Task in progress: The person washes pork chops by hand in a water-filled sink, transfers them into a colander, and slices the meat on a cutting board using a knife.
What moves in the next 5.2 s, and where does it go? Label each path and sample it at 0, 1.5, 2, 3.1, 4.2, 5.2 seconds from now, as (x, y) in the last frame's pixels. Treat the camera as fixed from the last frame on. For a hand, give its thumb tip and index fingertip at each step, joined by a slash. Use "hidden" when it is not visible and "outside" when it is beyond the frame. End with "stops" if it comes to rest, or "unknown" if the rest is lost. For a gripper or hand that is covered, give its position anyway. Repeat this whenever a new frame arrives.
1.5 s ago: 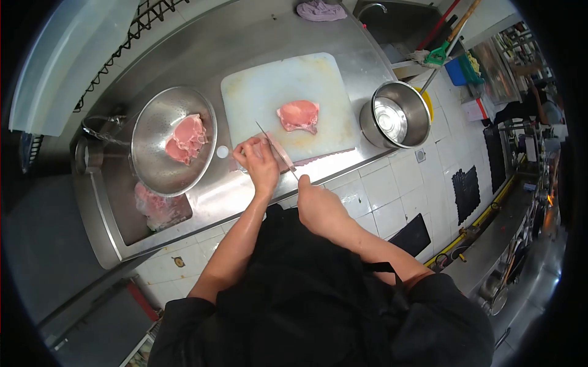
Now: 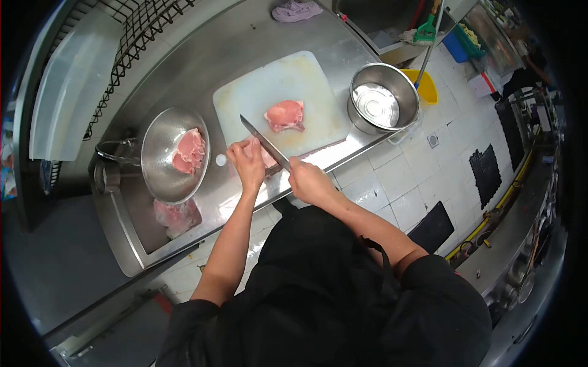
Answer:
large kitchen knife: (268, 146) (267, 150) (262, 142) (270, 120) (235, 111) (247, 113)
raw bone-in pork loin: (262, 157) (262, 152) (264, 151) (260, 136) (243, 138) (244, 135)
left hand: (255, 139)/(247, 142) (248, 143)/(246, 145) (247, 143)/(244, 143) (268, 140)/(246, 118) (237, 125)/(230, 121) (237, 127)/(230, 122)
right hand: (292, 174)/(295, 167) (291, 178)/(292, 170) (285, 163)/(284, 155) (285, 138)/(287, 132) (255, 130)/(257, 123) (263, 134)/(265, 126)

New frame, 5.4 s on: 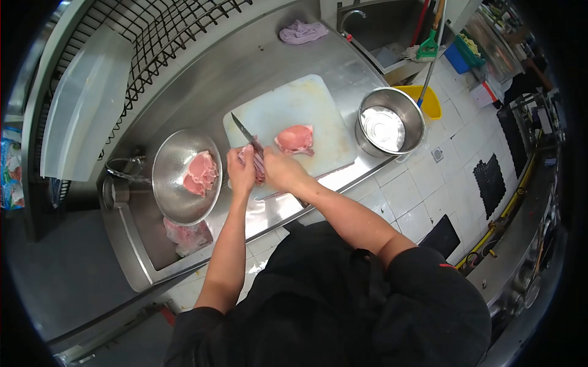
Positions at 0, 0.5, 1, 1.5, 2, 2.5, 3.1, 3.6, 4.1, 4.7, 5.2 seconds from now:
large kitchen knife: (252, 140) (258, 154) (257, 152) (273, 147) (269, 155) (262, 156) (271, 161) (259, 160) (278, 149) (253, 153) (255, 161)
raw pork chop: hidden hidden (263, 142) (283, 125) stops
left hand: (248, 147)/(243, 148) (246, 147)/(240, 148) (246, 149)/(240, 150) (237, 156)/(239, 152) (247, 151)/(241, 147) (249, 151)/(243, 148) (249, 153)/(245, 150) (246, 146)/(245, 152) (246, 151)/(245, 153) stops
right hand: (270, 164)/(271, 156) (275, 176)/(276, 170) (277, 169)/(276, 161) (294, 171)/(293, 160) (290, 181)/(291, 171) (283, 179)/(285, 169) (287, 173)/(289, 166) (281, 186)/(282, 179) (295, 173)/(297, 164) (277, 181)/(278, 171) (279, 191)/(278, 181)

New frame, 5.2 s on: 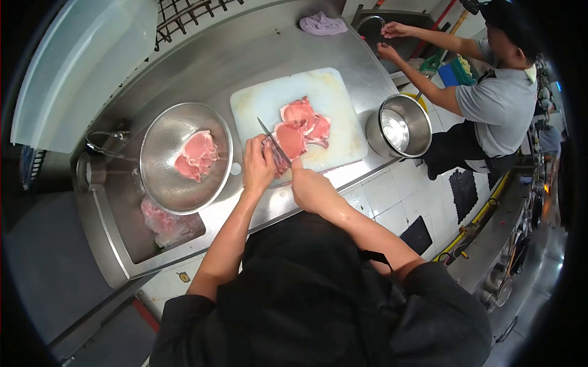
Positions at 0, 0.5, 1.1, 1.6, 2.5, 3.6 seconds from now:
large kitchen knife: (277, 147) (275, 143) (280, 158) (291, 151) (276, 149) (284, 149)
right hand: (302, 181)/(300, 170) (295, 174)/(296, 167) (304, 195)/(304, 183) (309, 180)/(313, 172) (297, 177)/(296, 168) (307, 179)/(308, 167)

